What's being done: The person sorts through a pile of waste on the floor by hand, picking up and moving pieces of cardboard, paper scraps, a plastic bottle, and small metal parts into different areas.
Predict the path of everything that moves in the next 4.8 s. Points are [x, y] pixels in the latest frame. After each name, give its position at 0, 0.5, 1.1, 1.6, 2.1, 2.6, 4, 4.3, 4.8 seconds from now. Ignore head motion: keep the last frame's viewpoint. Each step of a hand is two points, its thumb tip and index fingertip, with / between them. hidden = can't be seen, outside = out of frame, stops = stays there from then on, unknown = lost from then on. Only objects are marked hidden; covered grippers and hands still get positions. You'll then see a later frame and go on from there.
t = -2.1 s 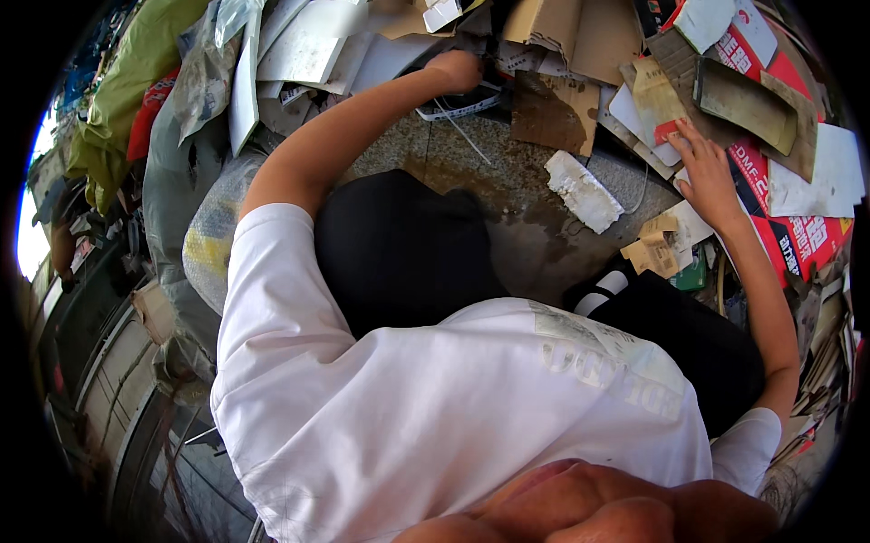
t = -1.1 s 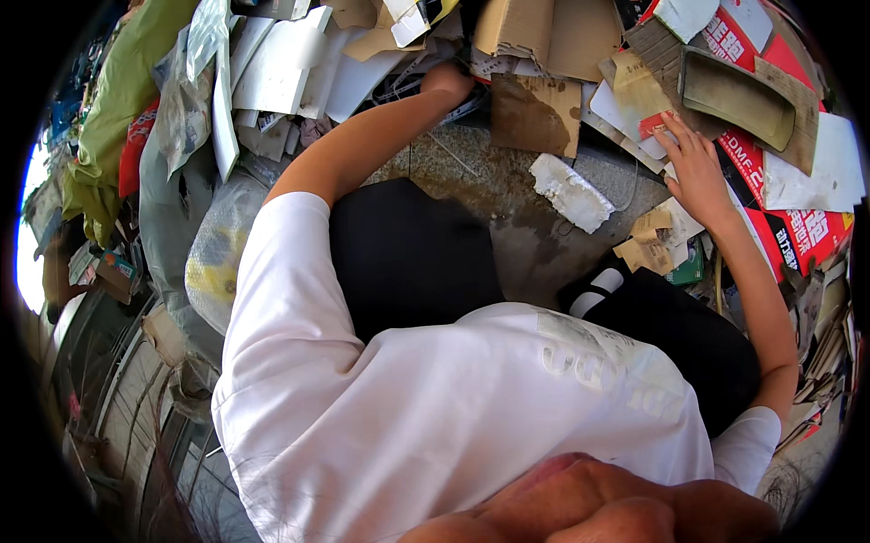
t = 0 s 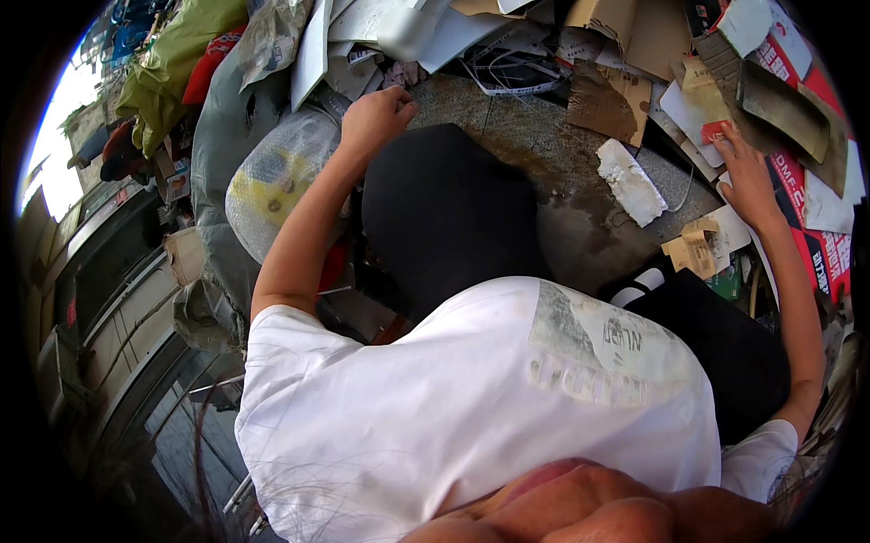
crumpled pink scrap: [400, 75] [400, 75] [400, 75] [400, 75] [400, 75] [396, 61] [334, 100] [410, 65] [410, 65]
left hand: [415, 108]/[407, 106] [533, 84]/[528, 80] [548, 86]/[531, 81] [446, 84]/[436, 87] [381, 181]/[376, 179] [424, 62]/[407, 59] [307, 94]/[317, 99] [368, 122]/[358, 130] [372, 117]/[356, 133]
right hand: [734, 185]/[722, 143] [731, 190]/[723, 150] [729, 188]/[722, 145] [732, 192]/[724, 151] [735, 191]/[726, 153] [733, 193]/[724, 155] stops

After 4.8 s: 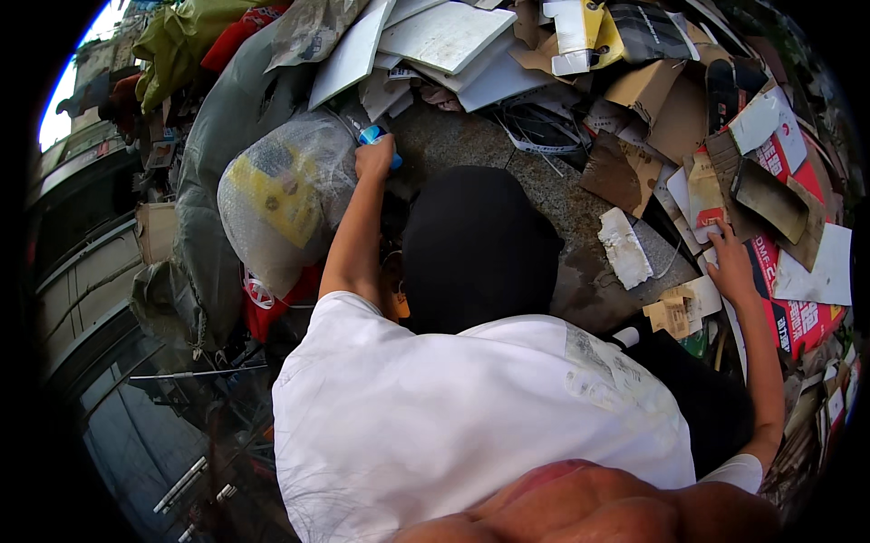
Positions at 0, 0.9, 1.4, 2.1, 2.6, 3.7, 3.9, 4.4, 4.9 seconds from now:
plastic bottle with blue label: [370, 134] [309, 90] stops
dark brown square plate: hidden hidden hidden hidden hidden [541, 75] [524, 73] [398, 139] [362, 239]
white foam board: [446, 35] [450, 35] [429, 20] [429, 4] stops
yellow and black package: [618, 35] [618, 35] [618, 35] [561, 26] [550, 10] stops
left hand: [388, 138]/[366, 150] [523, 88]/[544, 54] [481, 47]/[504, 24] [538, 57]/[534, 44] [579, 69]/[582, 61] [525, 78]/[520, 70] [506, 72]/[503, 71] [382, 135]/[381, 133] [347, 231]/[349, 225]
right hand: [714, 267]/[714, 236] [717, 253]/[736, 208] [713, 258]/[736, 204] [744, 245]/[762, 196] [738, 246]/[758, 194] [739, 244]/[757, 192] [739, 242]/[758, 190] [744, 236]/[758, 189] [746, 231]/[759, 187]

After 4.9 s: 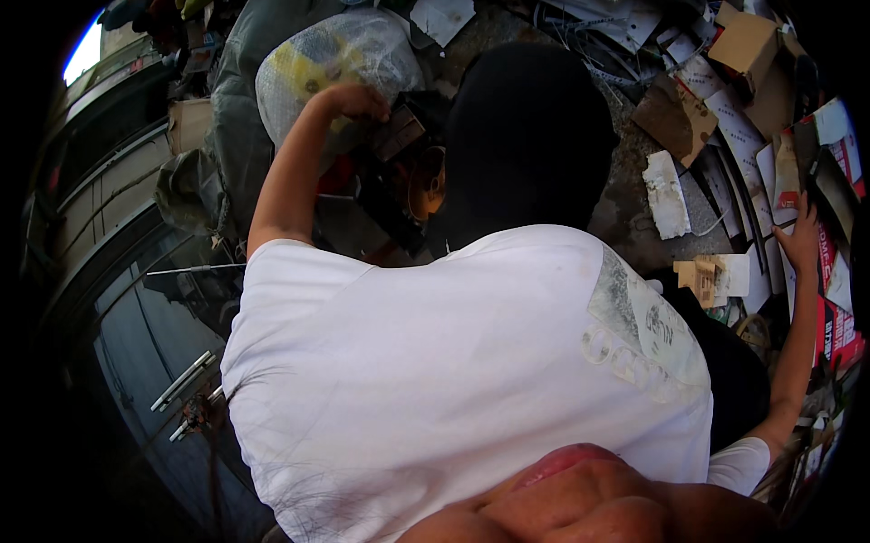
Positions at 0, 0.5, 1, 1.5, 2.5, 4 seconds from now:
rectangular metal tray: [837, 197] [837, 197] [837, 197] [837, 197] [823, 179] hidden
left hand: [383, 122]/[386, 118] [422, 70]/[414, 74] [692, 40]/[707, 31] [768, 142]/[795, 147] [749, 131]/[768, 136] unknown

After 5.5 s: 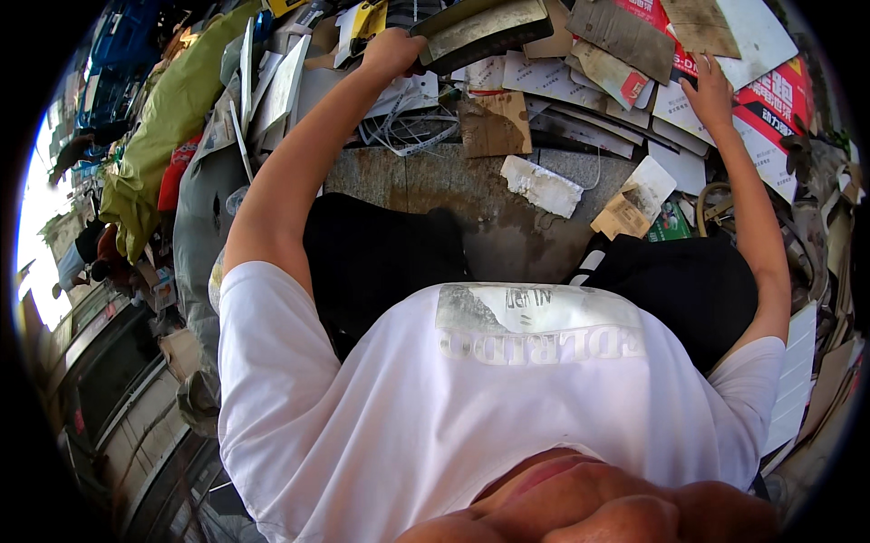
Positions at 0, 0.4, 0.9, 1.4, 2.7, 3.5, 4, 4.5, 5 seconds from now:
rectangular metal tray: [483, 30] [538, 45] [533, 50] [473, 24] hidden hidden hidden hidden hidden
bundle of white plastic straps: [412, 129] [412, 129] [412, 129] [412, 129] [427, 133] [420, 118] [345, 22] outside outside
single white plastic strap: [598, 170] [598, 170] [598, 170] [598, 170] [592, 149] [637, 48] outside outside outside
left hand: [425, 42]/[420, 56] [468, 32]/[453, 32] [467, 35]/[451, 39] [407, 26]/[405, 37] [412, 140]/[414, 127] [422, 94]/[417, 90] outside outside outside
right hand: [684, 78]/[694, 49] [594, 68]/[599, 52] [596, 74]/[598, 62] [612, 95]/[609, 92] [599, 122]/[597, 122] unknown

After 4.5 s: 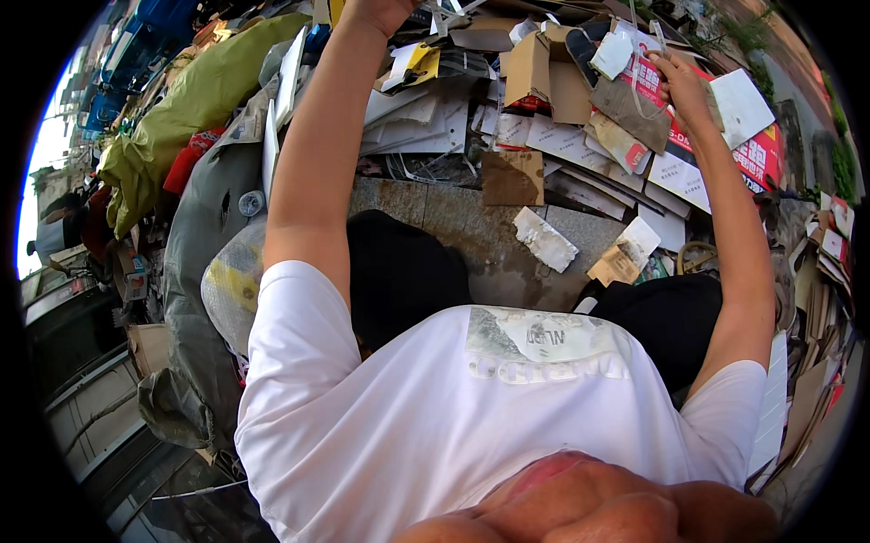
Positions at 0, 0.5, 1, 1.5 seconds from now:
bundle of white plastic straps: [442, 14] [552, 28] [568, 85] [506, 38]
single white plastic strap: [636, 61] [633, 43] [655, 56] [686, 47]
left hand: outside [516, 40]/[516, 35] [529, 86]/[548, 82] [458, 48]/[469, 38]
right hand: [653, 56]/[644, 55] [639, 53]/[624, 49] [661, 50]/[649, 55] [692, 52]/[680, 43]

